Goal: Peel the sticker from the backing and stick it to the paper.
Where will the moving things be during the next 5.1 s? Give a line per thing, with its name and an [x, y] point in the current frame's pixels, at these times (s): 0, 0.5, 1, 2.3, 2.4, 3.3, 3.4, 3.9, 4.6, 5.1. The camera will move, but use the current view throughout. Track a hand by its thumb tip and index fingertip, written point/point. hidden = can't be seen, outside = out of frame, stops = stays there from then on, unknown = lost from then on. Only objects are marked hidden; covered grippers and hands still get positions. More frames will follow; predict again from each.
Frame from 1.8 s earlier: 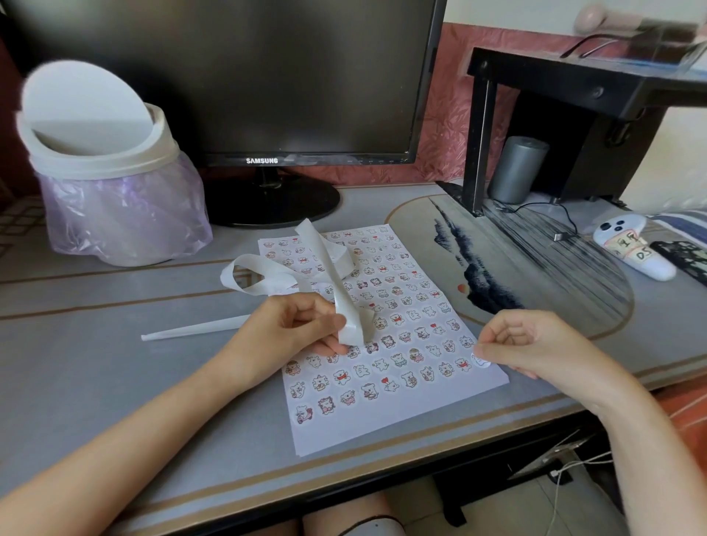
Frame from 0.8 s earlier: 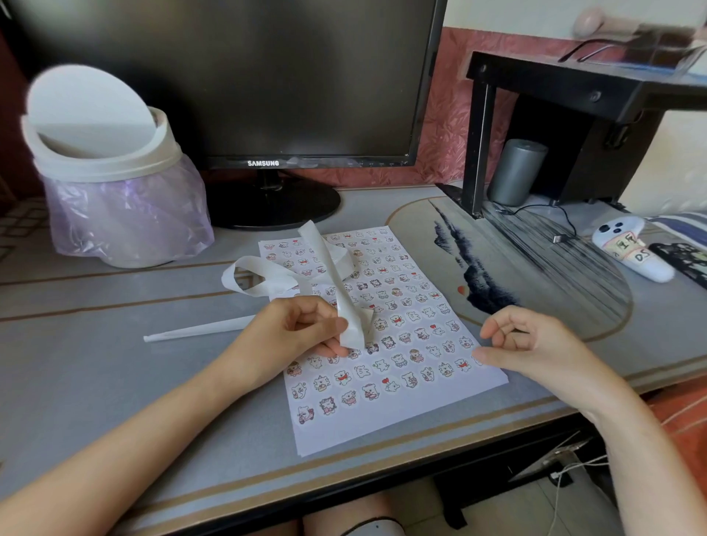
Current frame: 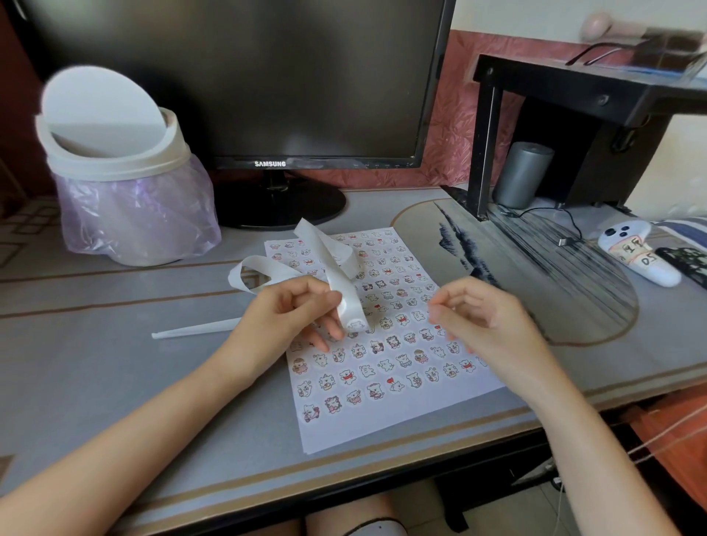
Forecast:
white backing paper strip: [335, 276] [326, 266] [312, 266] [316, 276] stops
round cartoon sticker: [356, 326] [341, 306] [342, 304] hidden hidden [314, 437] stops
left hand: [338, 296]/[339, 310] [324, 274]/[332, 298] [335, 295]/[340, 301] [337, 308]/[336, 320] stops
right hand: [425, 310]/[428, 306] [346, 307]/[348, 295] [346, 301]/[341, 290] [320, 396]/[324, 395] [313, 414]/[317, 412] [313, 431]/[313, 429] [313, 430]/[313, 427] [314, 427]/[312, 429] [314, 424]/[319, 403] [311, 417]/[319, 410]

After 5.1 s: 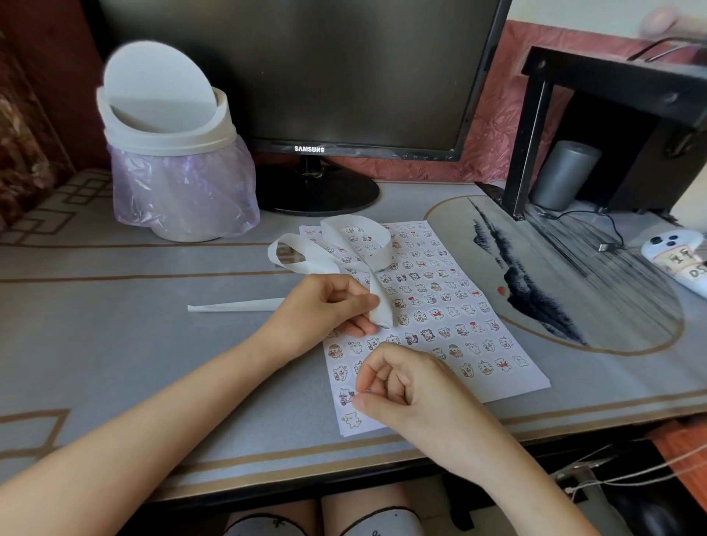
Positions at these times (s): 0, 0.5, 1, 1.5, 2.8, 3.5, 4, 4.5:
round cartoon sticker: hidden hidden [375, 299] [384, 297] [377, 410] stops
round cartoon sticker: hidden hidden hidden [389, 317] [383, 330] stops
left hand: [376, 300]/[375, 310] [374, 292]/[372, 306] [364, 269]/[366, 285] [375, 285]/[379, 293] [376, 295]/[375, 306] stops
right hand: [349, 400]/[357, 394] [356, 390]/[358, 388] [381, 299]/[386, 287] [387, 295]/[390, 287] [368, 401]/[375, 399] [369, 404]/[374, 401] [367, 404]/[375, 403] [371, 406]/[382, 377]

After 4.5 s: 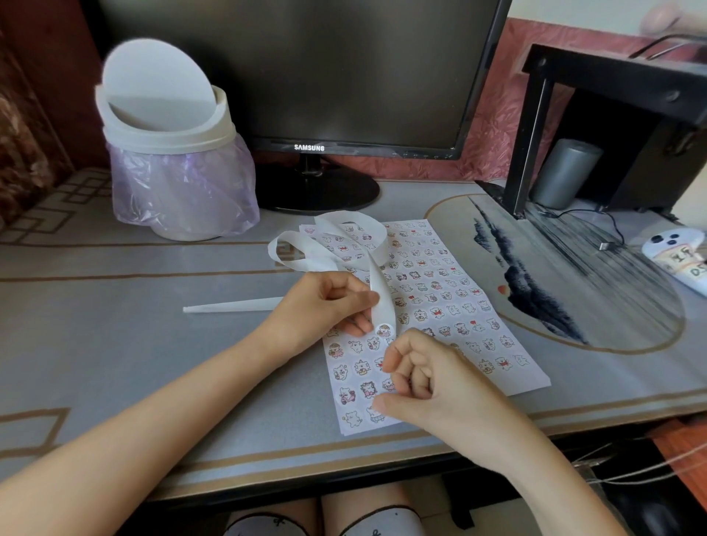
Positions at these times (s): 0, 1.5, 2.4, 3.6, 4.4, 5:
round cartoon sticker: [383, 332] [385, 307] stops
left hand: [377, 296]/[376, 306] [371, 272]/[375, 295] [383, 292]/[387, 305] stops
right hand: [371, 405]/[382, 376] [385, 308]/[395, 294] [391, 307]/[394, 297] [390, 307]/[393, 301] stops

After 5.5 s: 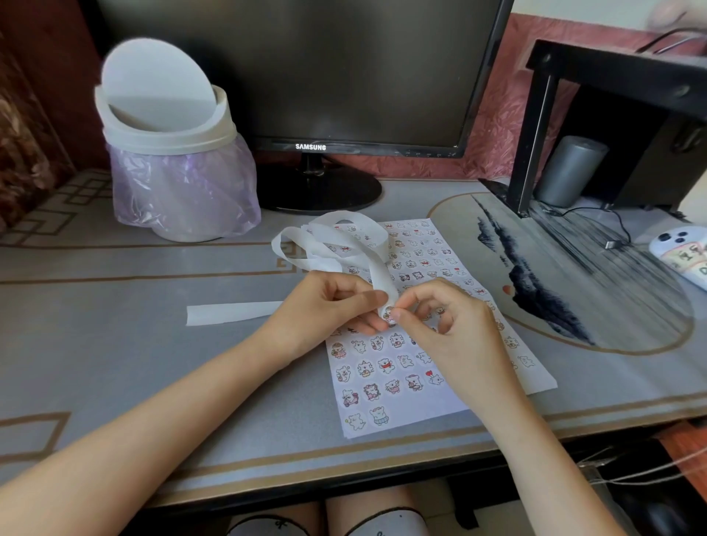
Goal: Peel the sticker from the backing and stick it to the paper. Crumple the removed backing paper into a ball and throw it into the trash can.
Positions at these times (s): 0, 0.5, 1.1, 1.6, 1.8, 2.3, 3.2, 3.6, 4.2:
round cartoon sticker: [390, 315] [396, 354] [403, 407] stops
left hand: [385, 298]/[391, 311] [380, 297]/[378, 315] [380, 298]/[378, 315] [380, 300]/[377, 316] [381, 300]/[378, 317] [381, 300]/[380, 317] [381, 300]/[379, 318] [380, 299]/[379, 317] [369, 286]/[367, 288]
right hand: [393, 316]/[395, 312] [395, 354]/[402, 351] [393, 400]/[401, 399] [391, 403]/[401, 403] [393, 401]/[402, 404] [390, 403]/[401, 402] [386, 398]/[401, 377] [395, 419]/[405, 384] [413, 305]/[409, 301]

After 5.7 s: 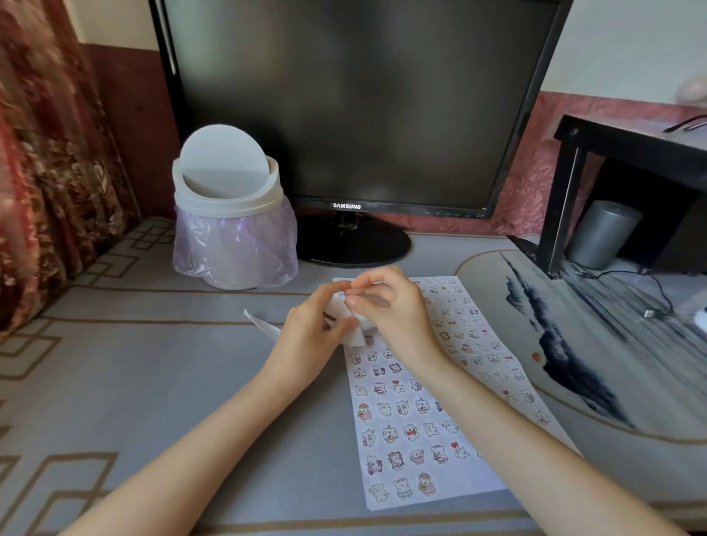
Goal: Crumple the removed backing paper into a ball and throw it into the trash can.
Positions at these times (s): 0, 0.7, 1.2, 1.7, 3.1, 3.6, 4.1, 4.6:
white backing paper strip: [345, 315] [341, 266] [338, 261] [306, 276] [321, 269] [326, 279] [325, 288] [325, 286]
left hand: [351, 316]/[355, 281] [342, 260]/[345, 226] [350, 255]/[349, 235] [298, 269]/[319, 247] [324, 270]/[327, 232] [338, 282]/[310, 235] [315, 281]/[322, 281] [311, 272]/[322, 270]
right hand: [345, 300]/[352, 288] [327, 271]/[326, 253] [341, 264]/[328, 252] [324, 307]/[330, 278] [324, 280]/[333, 255] [328, 284]/[313, 278] [321, 289]/[325, 278] [321, 282]/[322, 280]

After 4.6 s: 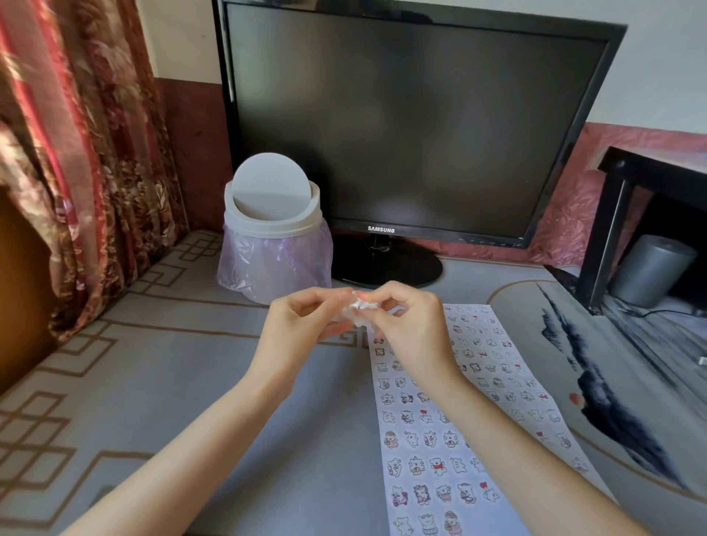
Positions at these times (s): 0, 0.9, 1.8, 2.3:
white backing paper strip: [359, 311] [338, 314] [317, 295] [275, 189]
left hand: [347, 297]/[357, 295] [331, 309]/[335, 300] [320, 283]/[300, 261] [270, 272]/[277, 262]
right hand: [356, 306]/[356, 304] [346, 320]/[336, 295] [315, 301]/[310, 287] [286, 185]/[285, 190]

